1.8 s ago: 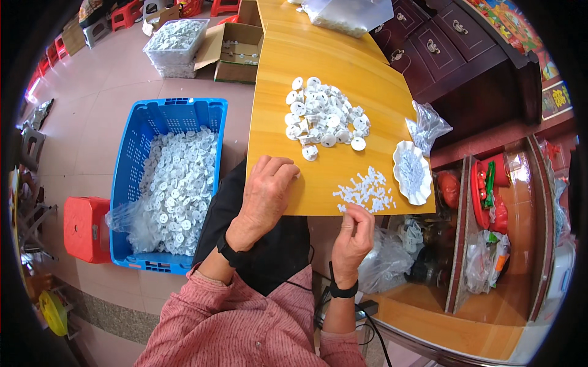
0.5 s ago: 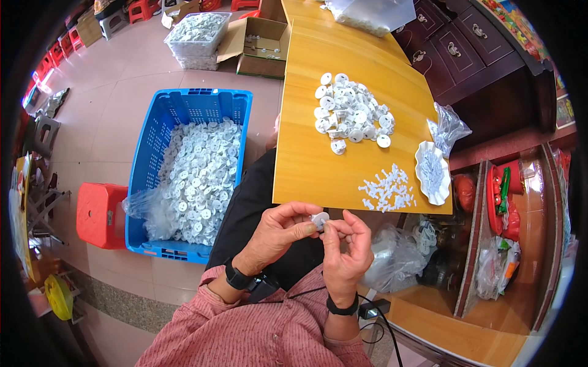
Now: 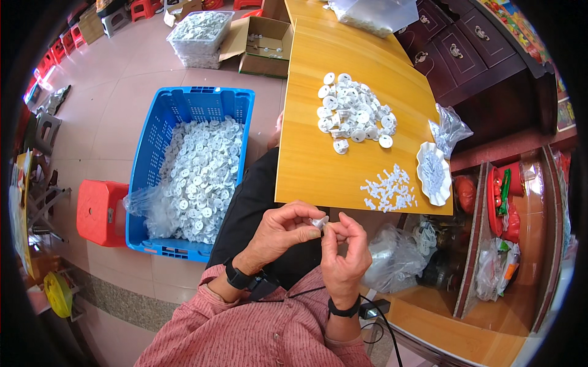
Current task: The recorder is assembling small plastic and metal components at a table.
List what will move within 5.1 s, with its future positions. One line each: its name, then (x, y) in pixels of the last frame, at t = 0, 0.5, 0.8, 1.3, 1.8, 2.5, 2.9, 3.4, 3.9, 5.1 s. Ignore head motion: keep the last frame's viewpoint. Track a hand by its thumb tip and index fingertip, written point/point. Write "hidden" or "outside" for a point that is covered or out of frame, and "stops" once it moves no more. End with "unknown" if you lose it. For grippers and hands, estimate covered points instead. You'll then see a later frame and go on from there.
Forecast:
white plastic disc: (341, 146) (341, 146) (341, 146) (341, 146) (341, 146) (341, 146) (341, 146) (333, 157) (326, 168) (321, 219)
left hand: (316, 233)/(320, 216) (313, 237)/(319, 220) (313, 234)/(317, 219) (315, 237)/(320, 219) (309, 236)/(316, 220) (219, 165)/(208, 153) (332, 162)/(339, 143) (336, 161)/(342, 150) (321, 171)/(323, 166) (309, 216)/(318, 203)
right hand: (328, 228)/(342, 216) (323, 230)/(335, 219) (327, 230)/(332, 226) (323, 229)/(329, 231) (320, 229)/(322, 230) (318, 230)/(320, 230) (346, 226)/(348, 224) (363, 218)/(366, 213) (345, 202)/(358, 191) (334, 223)/(338, 220)

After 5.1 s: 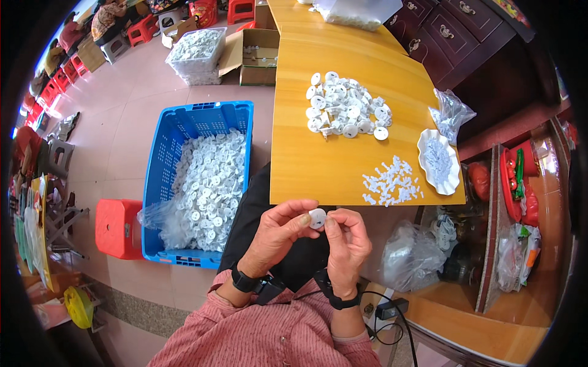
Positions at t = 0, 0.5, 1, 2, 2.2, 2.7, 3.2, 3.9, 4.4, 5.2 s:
white plastic disc: (317, 218) (319, 219) (319, 219) (316, 220) (315, 220) (312, 222) (305, 222) hidden hidden hidden
left hand: (304, 216)/(313, 202) (306, 220)/(315, 206) (312, 226)/(318, 212) (310, 227)/(317, 216) (310, 227)/(316, 216) (309, 229)/(314, 217) (302, 228)/(306, 216) (228, 179)/(225, 173) (324, 140)/(326, 120) (323, 157)/(322, 149)
right hand: (330, 221)/(333, 218) (329, 225)/(331, 225) (328, 226)/(331, 226) (324, 226)/(325, 226) (323, 224)/(323, 226) (321, 225)/(321, 227) (314, 226)/(315, 227) (347, 220)/(348, 219) (366, 218)/(368, 213) (368, 213)/(373, 200)

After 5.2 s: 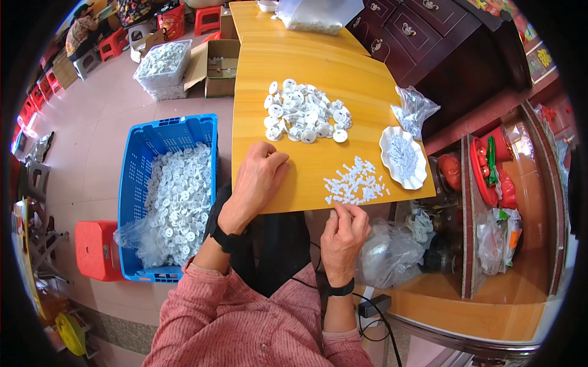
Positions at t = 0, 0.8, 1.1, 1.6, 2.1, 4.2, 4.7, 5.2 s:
white plastic disc: hidden (277, 197) (277, 203) (276, 209) (284, 219) (284, 225) stops
left hand: (284, 164)/(283, 157) (281, 204)/(280, 188) (280, 210)/(279, 194) (282, 221)/(278, 196) (284, 232)/(283, 205) (279, 234)/(285, 211) stops
right hand: (334, 215)/(338, 203) (317, 213)/(319, 198) (317, 214)/(316, 205) (321, 211)/(325, 207) (305, 222)/(306, 219) (293, 230)/(298, 230) (293, 232)/(297, 231) (291, 233)/(292, 230)

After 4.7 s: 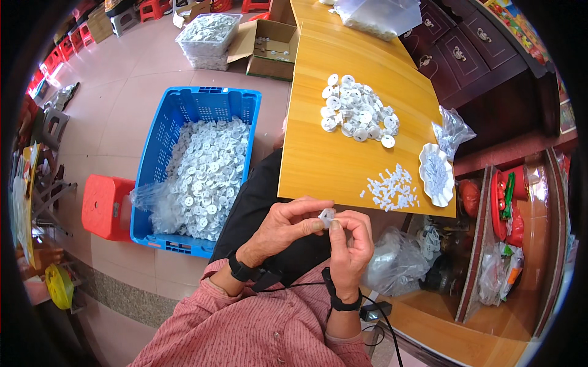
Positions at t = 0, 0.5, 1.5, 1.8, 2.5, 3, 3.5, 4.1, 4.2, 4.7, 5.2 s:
left hand: (321, 224)/(329, 203) (321, 225)/(329, 205) (317, 220)/(326, 201) (318, 224)/(327, 204) (316, 224)/(325, 205) (315, 224)/(323, 205) (310, 219)/(320, 203) (210, 176)/(211, 169) (207, 178)/(205, 174) (279, 156)/(280, 147) (331, 151)/(340, 134)
right hand: (334, 223)/(338, 224) (331, 224)/(334, 222) (333, 221)/(339, 220) (332, 223)/(336, 223) (331, 221)/(335, 222) (326, 221)/(330, 220) (331, 223)/(332, 221) (312, 239)/(311, 236) (305, 240)/(304, 236) (299, 240)/(300, 239) (302, 243)/(301, 240)

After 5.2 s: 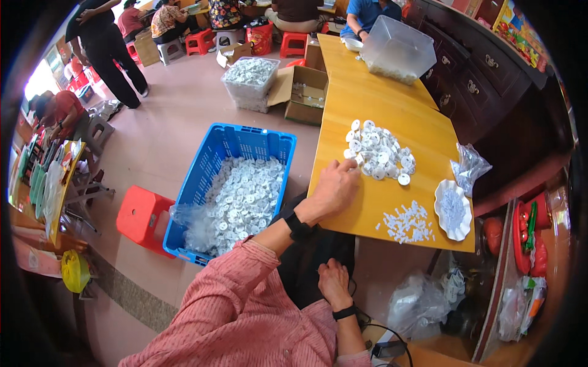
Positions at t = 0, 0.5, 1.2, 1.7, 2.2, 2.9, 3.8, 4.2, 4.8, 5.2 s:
white plastic disc: (350, 154) (345, 188) (338, 191) (338, 191) (338, 191) (338, 191) (352, 234) (351, 239) stops
left hand: (351, 187)/(360, 171) (343, 189)/(349, 182) (355, 241)/(355, 231) (347, 247)/(351, 245) (341, 245)/(344, 247) (340, 217)/(337, 216) (341, 226)/(354, 221) (338, 232)/(351, 228) (341, 235)/(352, 232) (343, 237)/(351, 235)
right hand: (323, 274)/(322, 271) (322, 268)/(323, 267) (361, 249)/(358, 253) (354, 250)/(352, 254) (352, 252)/(356, 246) (352, 245)/(356, 242) (362, 247)/(366, 243) (358, 245)/(360, 241) (354, 246)/(357, 244) (353, 247)/(357, 246)

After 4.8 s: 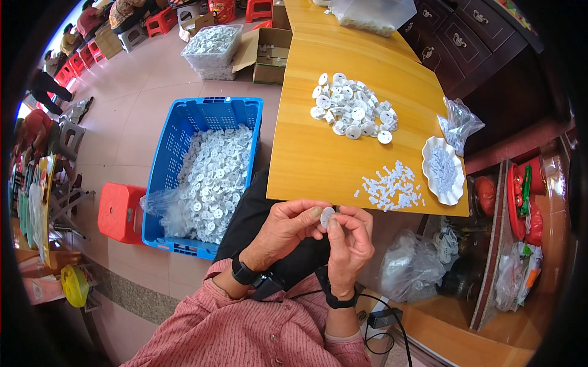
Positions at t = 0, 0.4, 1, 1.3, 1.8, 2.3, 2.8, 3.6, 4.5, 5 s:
white plastic disc: (327, 217) (326, 219) (323, 220) (322, 221) (321, 222) (322, 222) (320, 225) (288, 199) hidden hidden
left hand: (314, 210)/(327, 205) (318, 212)/(328, 208) (315, 210)/(326, 210) (316, 210)/(325, 211) (317, 211)/(324, 212) (315, 209)/(325, 214) (315, 211)/(324, 216) (276, 187)/(287, 188) (348, 138)/(346, 125) (350, 143)/(350, 135)
right hand: (331, 222)/(335, 219) (330, 223)/(334, 221) (333, 221)/(334, 221) (330, 223)/(333, 222) (329, 224)/(331, 224) (332, 223)/(332, 224) (327, 224)/(329, 225) (326, 221)/(327, 223) (340, 222)/(342, 221) (352, 211)/(359, 194)

